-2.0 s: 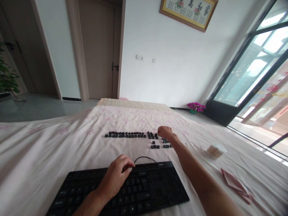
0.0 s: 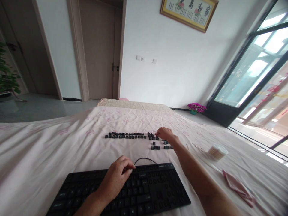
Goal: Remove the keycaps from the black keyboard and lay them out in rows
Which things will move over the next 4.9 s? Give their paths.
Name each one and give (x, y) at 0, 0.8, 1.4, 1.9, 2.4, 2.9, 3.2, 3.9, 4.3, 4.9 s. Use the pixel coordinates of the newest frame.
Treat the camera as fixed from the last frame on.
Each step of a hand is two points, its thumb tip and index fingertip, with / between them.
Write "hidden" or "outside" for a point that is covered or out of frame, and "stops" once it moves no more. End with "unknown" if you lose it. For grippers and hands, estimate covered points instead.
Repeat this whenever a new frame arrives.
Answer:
right hand: (159, 135)/(157, 135) (159, 133)/(157, 133) (153, 133)/(152, 133) (155, 132)/(153, 132) (155, 134)/(153, 134) (155, 133)/(154, 133) (151, 132)/(150, 132) (151, 132)/(150, 133) (151, 134)/(151, 134) (160, 136)/(159, 135)

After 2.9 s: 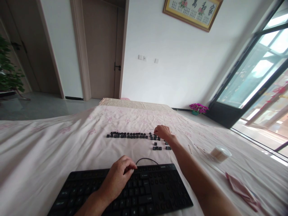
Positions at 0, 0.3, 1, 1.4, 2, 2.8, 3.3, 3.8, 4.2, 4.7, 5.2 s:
right hand: (156, 133)/(155, 133) (152, 132)/(151, 132) (152, 133)/(151, 133) (152, 134)/(152, 134) (161, 136)/(160, 136) (162, 138)/(161, 137) (158, 137)/(157, 137) (158, 136)/(158, 137) (155, 137)/(154, 137) (155, 134)/(154, 134) (154, 135)/(154, 134)

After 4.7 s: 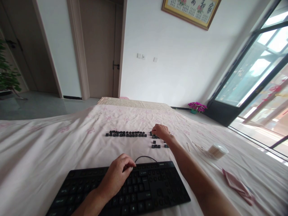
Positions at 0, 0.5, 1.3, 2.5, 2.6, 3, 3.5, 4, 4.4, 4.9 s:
metal wire keycap puller: hidden hidden (148, 160) (140, 169) (144, 171) (148, 169) (149, 169) (151, 169) (148, 170) (145, 168)
left hand: (130, 168)/(135, 169) (130, 167)/(136, 168) (130, 168)/(135, 168) (133, 178)/(137, 171) (133, 178)/(137, 171) (134, 178)/(137, 172) (133, 177)/(138, 170) (132, 176)/(138, 172) (139, 177)/(139, 174) (137, 176)/(138, 173)
right hand: (154, 132)/(154, 133) (153, 133)/(153, 133) (147, 147)/(143, 152) (139, 165)/(141, 175) (141, 163)/(143, 174) (145, 164)/(145, 169) (149, 171)/(146, 165) (150, 162)/(149, 166) (148, 167)/(145, 164) (146, 169)/(141, 165)

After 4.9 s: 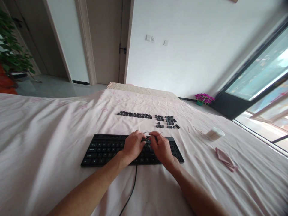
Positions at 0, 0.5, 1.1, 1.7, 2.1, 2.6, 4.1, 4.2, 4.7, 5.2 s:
left hand: (146, 142)/(146, 140) (144, 140)/(147, 141) (144, 140)/(146, 141) (143, 140)/(146, 140) (152, 140)/(148, 140) (152, 140)/(150, 140) (122, 130)/(123, 129) (120, 129)/(121, 128) stops
right hand: (152, 137)/(149, 135) (154, 140)/(150, 136) (153, 135)/(149, 134) (150, 133)/(148, 131) (149, 132)/(148, 134) (153, 132)/(151, 137) (160, 116)/(159, 116) (159, 116)/(159, 116) (156, 117)/(156, 117) (159, 115)/(158, 115)

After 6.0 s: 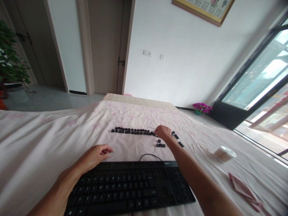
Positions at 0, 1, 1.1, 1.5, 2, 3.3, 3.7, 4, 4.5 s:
metal wire keycap puller: hidden hidden hidden hidden (125, 161) (65, 187) (68, 196) (80, 185) (93, 164)
left hand: (110, 155)/(113, 153) (106, 154)/(108, 151) (100, 157)/(103, 152) (63, 168)/(78, 156) (60, 178)/(70, 170) (65, 192)/(68, 192) (63, 193)/(66, 193) (65, 188)/(68, 187) (68, 179)/(73, 162)
right hand: (157, 133)/(156, 132) (174, 150)/(178, 156) (176, 156)/(181, 163) (170, 156)/(172, 159) (114, 155)/(113, 161) (48, 199)/(53, 198) (48, 207)/(49, 208) (57, 196)/(55, 198) (88, 161)/(79, 167)

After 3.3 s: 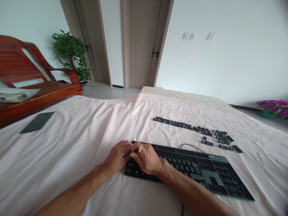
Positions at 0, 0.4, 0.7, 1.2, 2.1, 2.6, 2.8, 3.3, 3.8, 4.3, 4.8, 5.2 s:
metal wire keycap puller: (139, 150) (144, 156) (150, 152) (158, 140) (188, 155) (187, 155) (187, 155) (186, 155) (186, 153) (152, 145) (138, 146) (143, 152)
black keycap: hidden hidden hidden (133, 144) (152, 128) (153, 123) stops
left hand: (136, 154)/(136, 155) (135, 154)/(136, 155) (137, 151)/(137, 151) (134, 147)/(135, 137) (151, 128)/(153, 125) (151, 122)/(153, 122) (152, 122)/(154, 121) (153, 121)/(155, 121) (150, 124)/(152, 124) (137, 147)/(140, 146) (138, 152)/(136, 155) (141, 155)/(138, 157)
right hand: (132, 154)/(133, 154) (135, 158)/(135, 158) (139, 153)/(137, 154) (154, 137)/(148, 140) (182, 150)/(175, 151) (182, 151)/(175, 151) (182, 151)/(175, 151) (181, 151)/(175, 151) (179, 149)/(174, 147) (148, 145)/(144, 143) (136, 147)/(134, 152) (143, 151)/(140, 156)

